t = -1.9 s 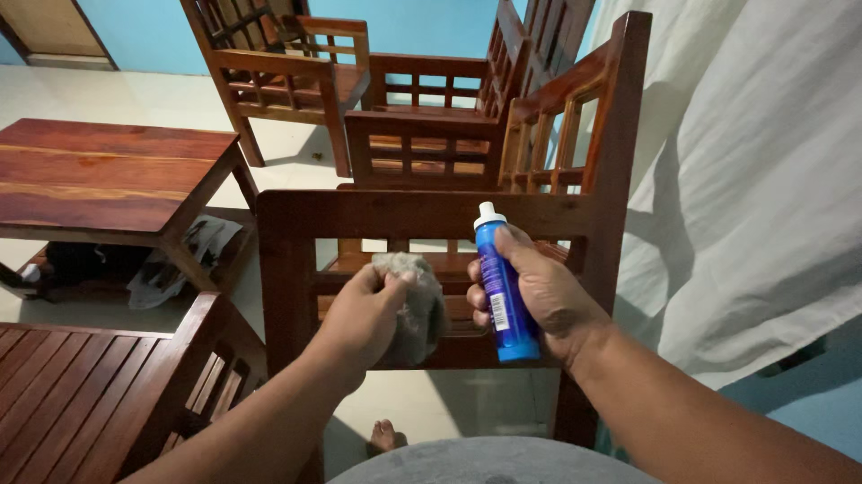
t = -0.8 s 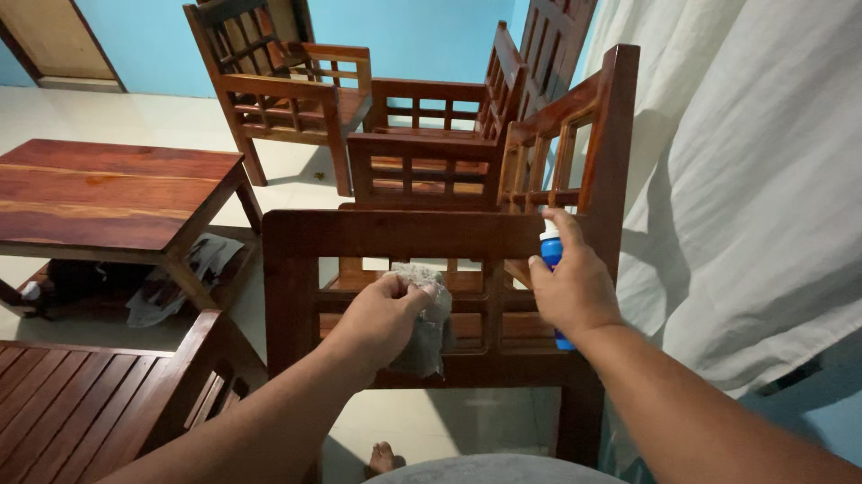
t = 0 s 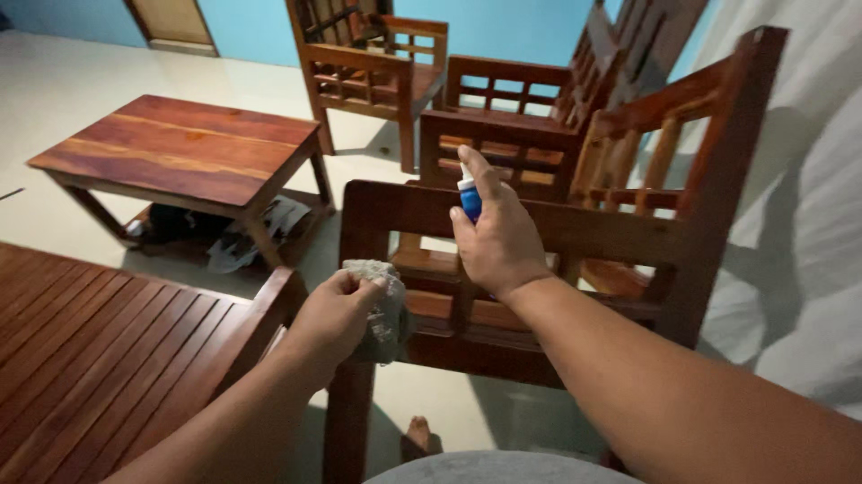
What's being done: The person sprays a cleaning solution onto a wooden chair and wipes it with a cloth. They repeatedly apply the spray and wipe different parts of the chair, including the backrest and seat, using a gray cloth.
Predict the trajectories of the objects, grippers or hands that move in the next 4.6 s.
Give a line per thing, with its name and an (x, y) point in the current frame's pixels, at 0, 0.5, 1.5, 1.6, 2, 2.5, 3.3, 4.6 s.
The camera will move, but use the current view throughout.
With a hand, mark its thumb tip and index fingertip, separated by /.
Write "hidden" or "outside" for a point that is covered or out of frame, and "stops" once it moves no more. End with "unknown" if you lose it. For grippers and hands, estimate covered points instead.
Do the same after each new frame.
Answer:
blue spray bottle with white nozzle: (473, 211) (452, 267) (543, 331) (560, 336) (638, 356) (556, 298) (614, 292) (824, 170)
gray cloth: (380, 309) (340, 308) (383, 330) (400, 331) (463, 328) (452, 337) (482, 323) (685, 253)
left hand: (381, 283)/(386, 289) (341, 282)/(343, 290) (382, 303)/(386, 313) (401, 306)/(403, 311) (468, 304)/(462, 311) (458, 311)/(455, 319) (488, 306)/(484, 306) (704, 238)/(677, 251)
right hand: (454, 212)/(466, 149) (439, 267)/(434, 216) (526, 332)/(528, 283) (545, 339)/(550, 292) (619, 353)/(636, 309) (539, 298)/(550, 248) (592, 277)/(616, 233) (801, 156)/outside

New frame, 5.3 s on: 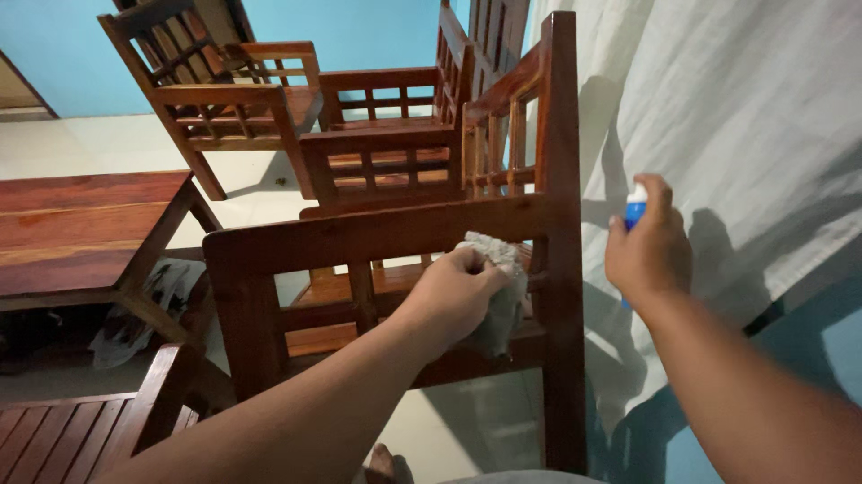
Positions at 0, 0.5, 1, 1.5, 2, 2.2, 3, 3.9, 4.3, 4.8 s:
blue spray bottle with white nozzle: (633, 231) (646, 338) (627, 387) (561, 364) (420, 397) (326, 429) (111, 436) (104, 401) stops
gray cloth: (496, 289) (471, 344) (446, 370) (367, 403) (267, 448) outside outside (224, 348) (449, 249) (304, 247)
left hand: (509, 266)/(504, 279) (478, 327)/(469, 334) (451, 349)/(446, 359) (370, 381)/(370, 395) (258, 427)/(261, 441) (194, 464)/outside outside (236, 410)/(259, 384) (314, 322)/(305, 274) (301, 319)/(277, 266)
right hand: (612, 219)/(643, 172) (626, 337)/(649, 290) (610, 382)/(622, 336) (542, 361)/(553, 314) (409, 398)/(407, 347) (314, 438)/(318, 375) (103, 457)/(117, 417) (229, 344)/(244, 317) (457, 238)/(487, 225) (315, 282)/(293, 247)

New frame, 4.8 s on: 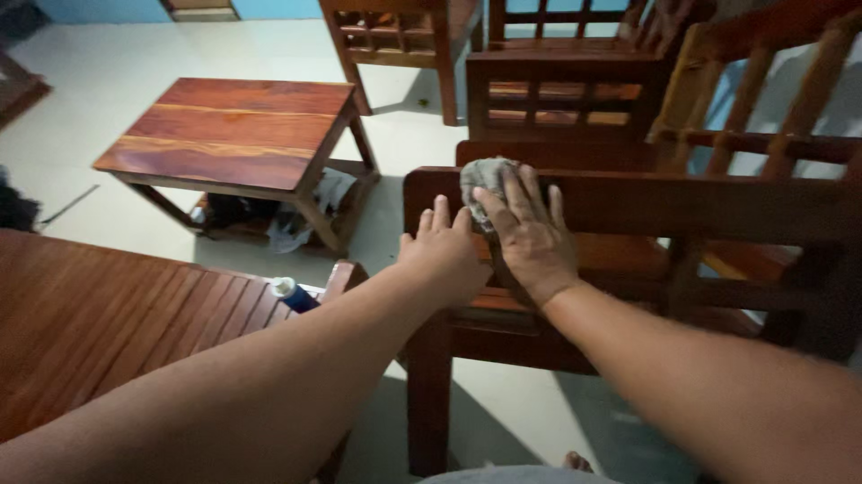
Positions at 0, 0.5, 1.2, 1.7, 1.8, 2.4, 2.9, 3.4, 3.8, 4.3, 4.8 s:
gray cloth: (490, 188) (769, 233) (627, 192) (698, 189) (611, 174) (733, 212) (432, 211) (440, 279) (464, 264) (464, 264) (498, 300)
left hand: (484, 272)/(461, 206) (548, 275)/(540, 209) (571, 268)/(565, 206) (558, 275)/(554, 203) (554, 278)/(548, 209) (542, 287)/(545, 232) (418, 312)/(409, 295) (408, 328)/(391, 291) (450, 305)/(427, 249) (444, 309)/(423, 249) (443, 310)/(428, 245)
right hand: (492, 230)/(481, 186) (796, 236)/(827, 215) (657, 236)/(655, 198) (658, 185)/(661, 173) (584, 198)/(585, 170) (666, 224)/(694, 181) (428, 269)/(394, 238) (470, 311)/(458, 284) (458, 300)/(477, 287) (464, 295)/(478, 290) (537, 322)/(525, 295)

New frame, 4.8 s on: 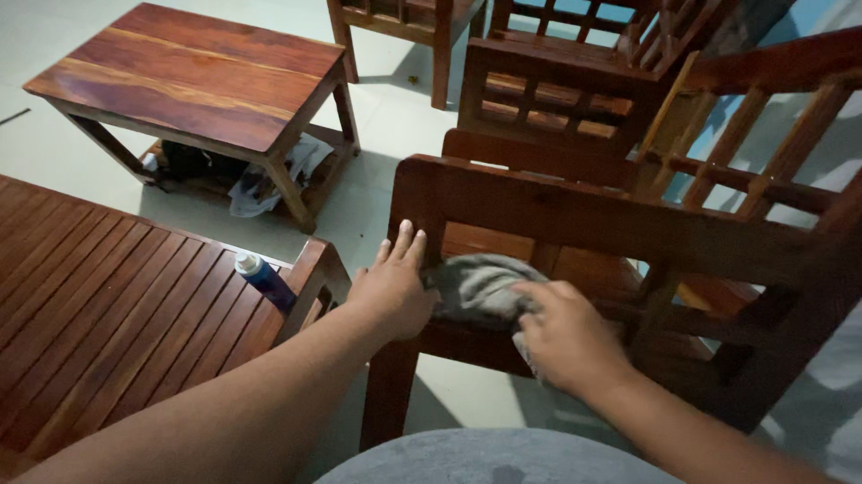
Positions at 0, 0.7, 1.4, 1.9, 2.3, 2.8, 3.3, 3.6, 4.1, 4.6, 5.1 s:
gray cloth: (488, 293) (515, 277) (557, 250) (577, 282) (573, 262) (580, 269) (580, 262) (625, 259) (684, 278) (699, 315) (709, 307)
left hand: (429, 300)/(417, 231) (445, 294)/(429, 226) (507, 307)/(498, 251) (509, 312)/(504, 247) (541, 319)/(534, 250) (535, 318)/(535, 248) (530, 317)/(533, 251) (534, 316)/(535, 243) (531, 310)/(529, 238) (572, 308)/(554, 234) (597, 323)/(599, 255)
right hand: (526, 318)/(516, 290) (546, 293)/(521, 258) (568, 276)/(563, 236) (607, 293)/(587, 268) (570, 299)/(575, 255) (559, 294)/(573, 249) (584, 287)/(574, 259) (627, 295)/(626, 253) (705, 260)/(735, 228) (706, 321)/(729, 287) (731, 307)/(746, 261)

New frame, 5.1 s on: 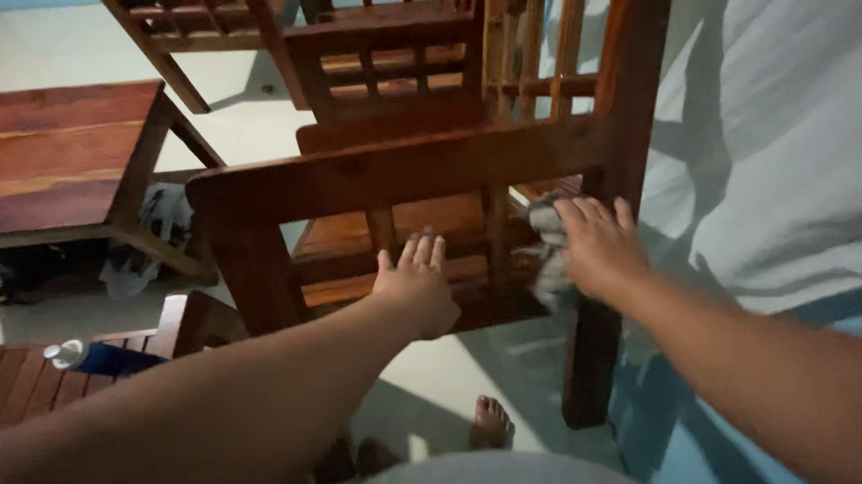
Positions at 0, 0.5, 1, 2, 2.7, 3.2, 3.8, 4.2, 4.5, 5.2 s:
gray cloth: (552, 249) (568, 256) (547, 265) (521, 293) (418, 303) (436, 305) (452, 286) (443, 342) (396, 320) (370, 338)
left hand: (454, 301)/(441, 235) (472, 315)/(449, 235) (461, 308)/(443, 235) (451, 302)/(439, 236) (388, 328)/(371, 262) (384, 335)/(372, 263) (381, 335)/(369, 264) (382, 329)/(369, 268) (340, 340)/(319, 284) (313, 385)/(281, 318)
right hand: (568, 243)/(567, 199) (566, 281)/(581, 256) (551, 301)/(564, 285) (539, 279)/(559, 250) (418, 309)/(425, 295) (441, 316)/(442, 305) (473, 330)/(462, 305) (436, 343)/(437, 303) (388, 320)/(412, 285) (357, 335)/(363, 324)

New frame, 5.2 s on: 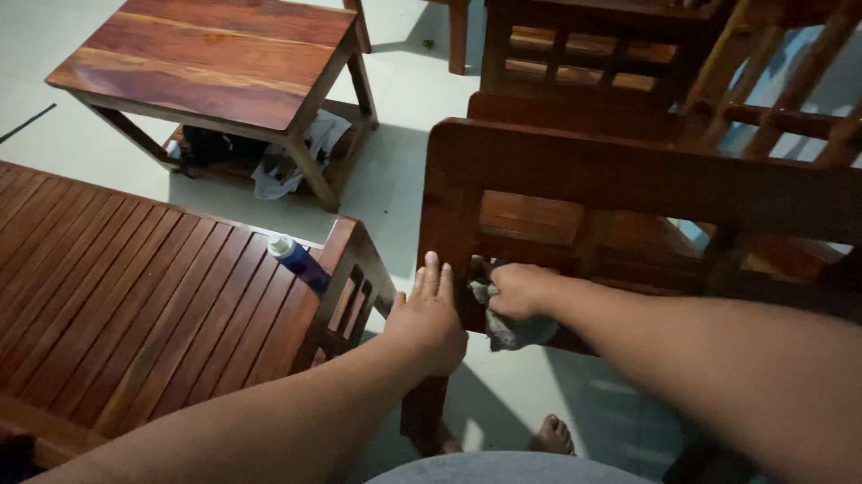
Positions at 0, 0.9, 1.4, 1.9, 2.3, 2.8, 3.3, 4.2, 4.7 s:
gray cloth: (506, 311) (479, 319) (478, 305) (509, 313) (532, 316) (570, 328) (627, 338) (711, 329) (780, 341)
left hand: (455, 337)/(441, 264) (436, 340)/(441, 268) (441, 330)/(442, 268) (436, 332)/(441, 269) (437, 331)/(438, 265) (451, 320)/(434, 260) (559, 313)/(520, 247) (583, 329)/(556, 270) (545, 336)/(524, 278)
right hand: (496, 304)/(501, 295) (479, 301)/(476, 283) (498, 312)/(486, 284) (515, 334)/(516, 306) (555, 337)/(533, 305) (578, 340)/(579, 300) (655, 323)/(667, 322) (709, 310)/(709, 314) (792, 338)/(792, 338)

